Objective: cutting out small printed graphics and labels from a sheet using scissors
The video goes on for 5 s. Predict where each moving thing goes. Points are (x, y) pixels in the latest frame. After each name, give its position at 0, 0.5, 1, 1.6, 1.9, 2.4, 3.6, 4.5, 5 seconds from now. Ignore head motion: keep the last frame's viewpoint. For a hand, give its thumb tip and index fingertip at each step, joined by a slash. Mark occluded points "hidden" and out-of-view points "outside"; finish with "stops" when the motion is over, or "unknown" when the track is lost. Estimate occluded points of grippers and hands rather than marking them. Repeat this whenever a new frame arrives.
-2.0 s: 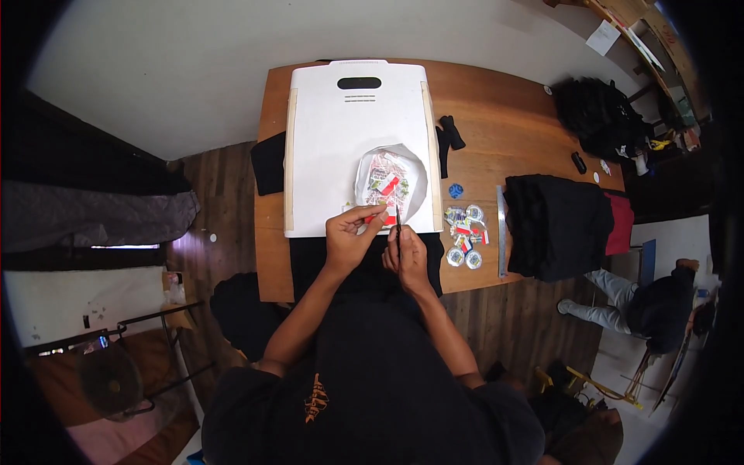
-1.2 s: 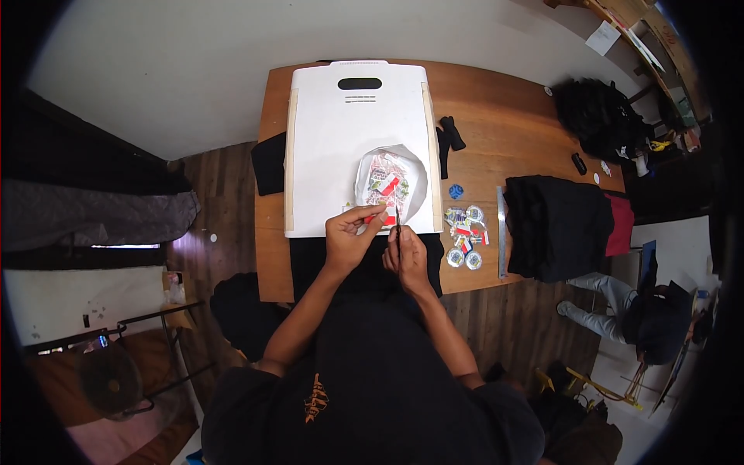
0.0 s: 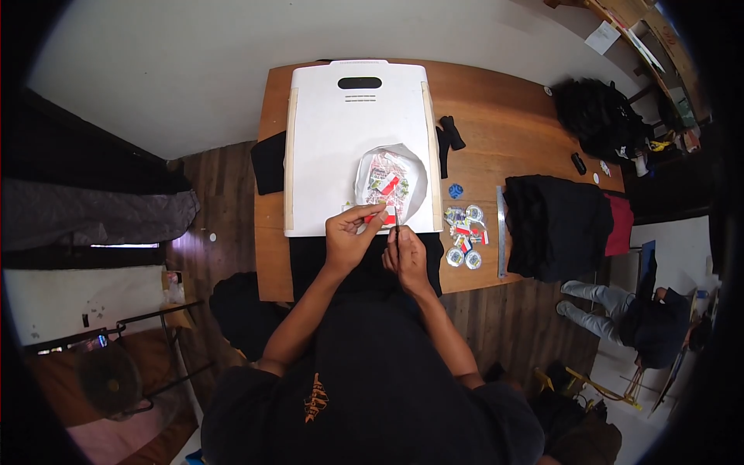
black scissors: (398, 227) (397, 227) (396, 229) (406, 229) (415, 215) (408, 226) (394, 227) stops
red and white flag sticker: (385, 216) (385, 215) (382, 215) (378, 213) (384, 219) (388, 215) (381, 199) stops
left hand: (377, 213)/(378, 200) (377, 214)/(377, 199) (376, 212)/(376, 198) (376, 213)/(376, 198) (380, 224)/(381, 213) (378, 219)/(375, 200) (377, 212)/(372, 185) (378, 211)/(372, 183) unknown
right hand: (400, 229)/(385, 240) (401, 230)/(385, 240) (399, 230)/(384, 242) (408, 225)/(391, 233) (403, 215)/(397, 212) (385, 223)/(388, 228) (396, 232)/(378, 238) unknown

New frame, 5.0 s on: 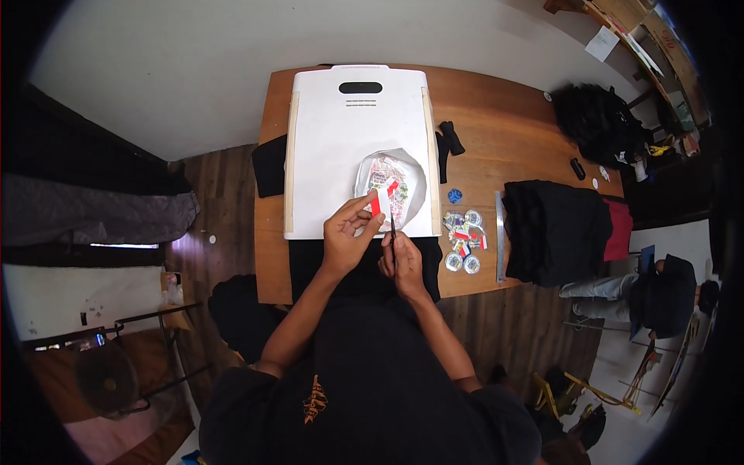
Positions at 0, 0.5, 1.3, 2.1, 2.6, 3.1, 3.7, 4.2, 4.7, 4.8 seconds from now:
red and white flag sticker: (380, 204) (380, 204) (380, 204) (379, 204) (382, 206) (384, 207) (385, 209) (386, 211) (389, 214) (390, 216)

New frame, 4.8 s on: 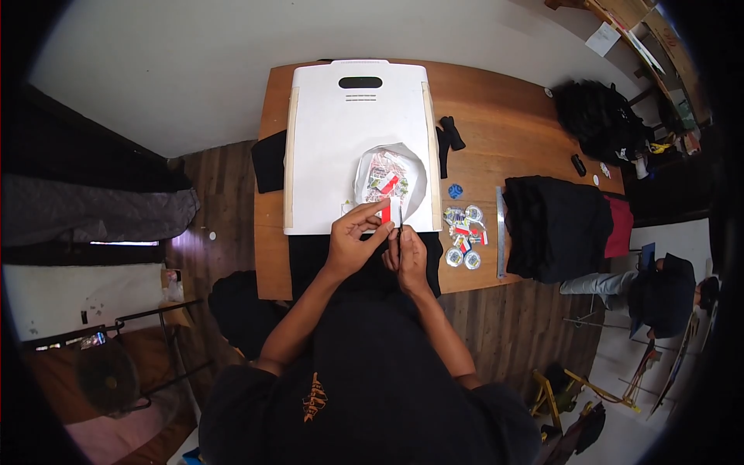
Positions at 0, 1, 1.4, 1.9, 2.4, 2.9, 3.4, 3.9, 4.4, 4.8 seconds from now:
black scissors: (401, 222) (414, 225) (417, 228) (444, 250) (454, 249) (469, 253) (477, 259) (482, 261) (451, 234) (416, 217)
red and white flag sticker: (391, 210) (386, 208) (404, 230) (440, 243) (451, 238) (458, 240) stops
red and white flag sticker: (482, 236) (482, 236) (482, 236) (482, 236) (482, 236) (481, 235) (481, 239) (484, 245) (445, 211) (398, 212)
left hand: (383, 223)/(383, 196) (380, 225)/(380, 210) (379, 238)/(371, 224) (367, 240)/(362, 229) (353, 254)/(351, 247) (351, 260)/(351, 246) (350, 255)/(350, 244) (356, 252)/(355, 242) (380, 235)/(380, 224) (379, 207)/(381, 193)
right hand: (402, 228)/(386, 236) (412, 218)/(397, 219) (389, 225)/(393, 225) (425, 245)/(425, 251) (439, 241)/(443, 242) (458, 245)/(461, 245) (468, 249)/(475, 247) (474, 255)/(480, 255) (427, 224)/(434, 220) (384, 213)/(395, 208)

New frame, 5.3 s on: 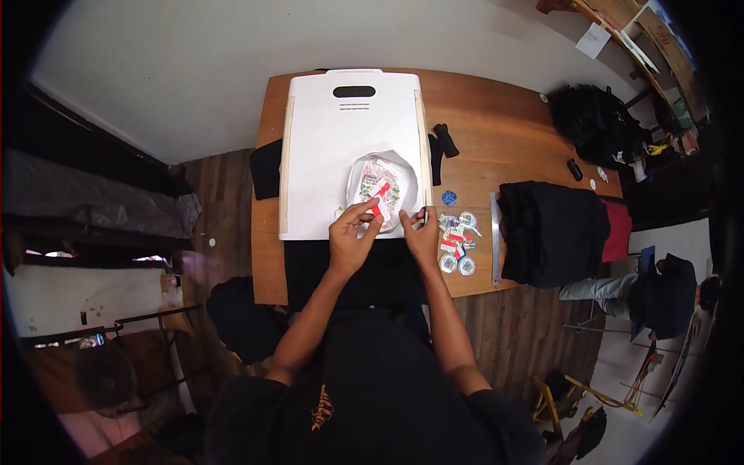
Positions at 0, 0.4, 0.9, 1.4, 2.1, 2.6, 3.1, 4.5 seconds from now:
black scissors: (424, 215) (428, 214) (425, 206) (418, 200) (412, 222) stops
red and white flag sticker: (379, 209) (392, 210) (417, 217) (419, 202) (416, 203) (418, 204) hidden hidden
right hand: (402, 208)/(416, 213) (406, 213)/(418, 214) (400, 210)/(401, 207) (404, 206)/(400, 209) (412, 222)/(393, 229) (411, 224)/(394, 235) stops

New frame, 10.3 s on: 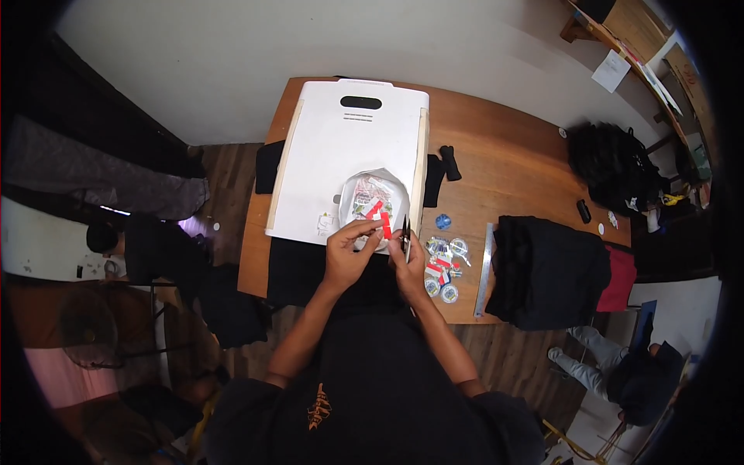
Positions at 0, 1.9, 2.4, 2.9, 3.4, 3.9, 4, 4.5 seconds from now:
black scissors: (407, 236) (393, 247) stops
right hand: (388, 237)/(386, 239) (395, 247)/(378, 256) stops

